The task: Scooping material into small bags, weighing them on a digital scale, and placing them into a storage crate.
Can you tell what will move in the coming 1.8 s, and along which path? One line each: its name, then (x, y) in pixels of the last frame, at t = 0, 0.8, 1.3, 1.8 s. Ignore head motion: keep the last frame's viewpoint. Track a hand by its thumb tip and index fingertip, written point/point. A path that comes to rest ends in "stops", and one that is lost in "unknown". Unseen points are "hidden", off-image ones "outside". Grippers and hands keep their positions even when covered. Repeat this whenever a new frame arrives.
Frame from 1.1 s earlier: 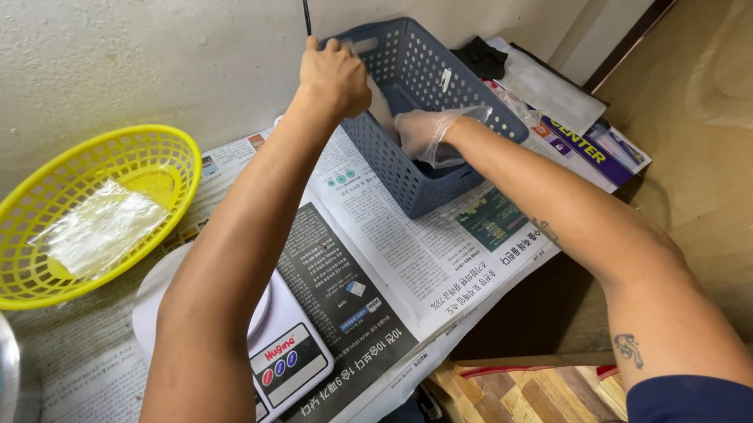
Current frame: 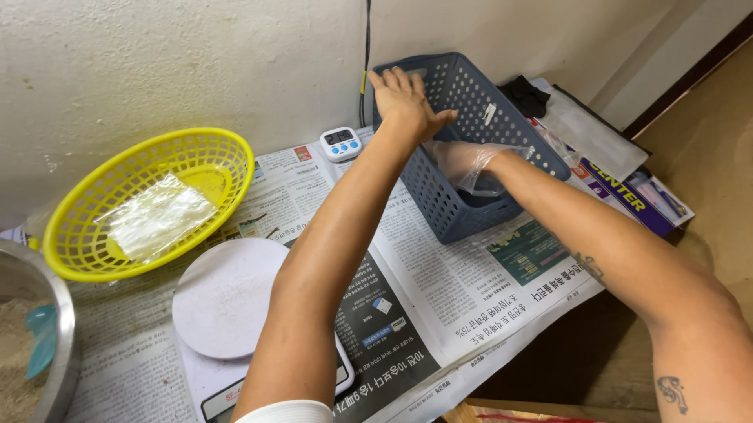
left hand: (458, 112)/(413, 70) (450, 114)/(408, 72) (337, 134)/(326, 71) (172, 240)/(142, 206)
right hand: (434, 184)/(419, 160) (429, 184)/(423, 165) (446, 163)/(428, 135) (317, 135)/(313, 100)

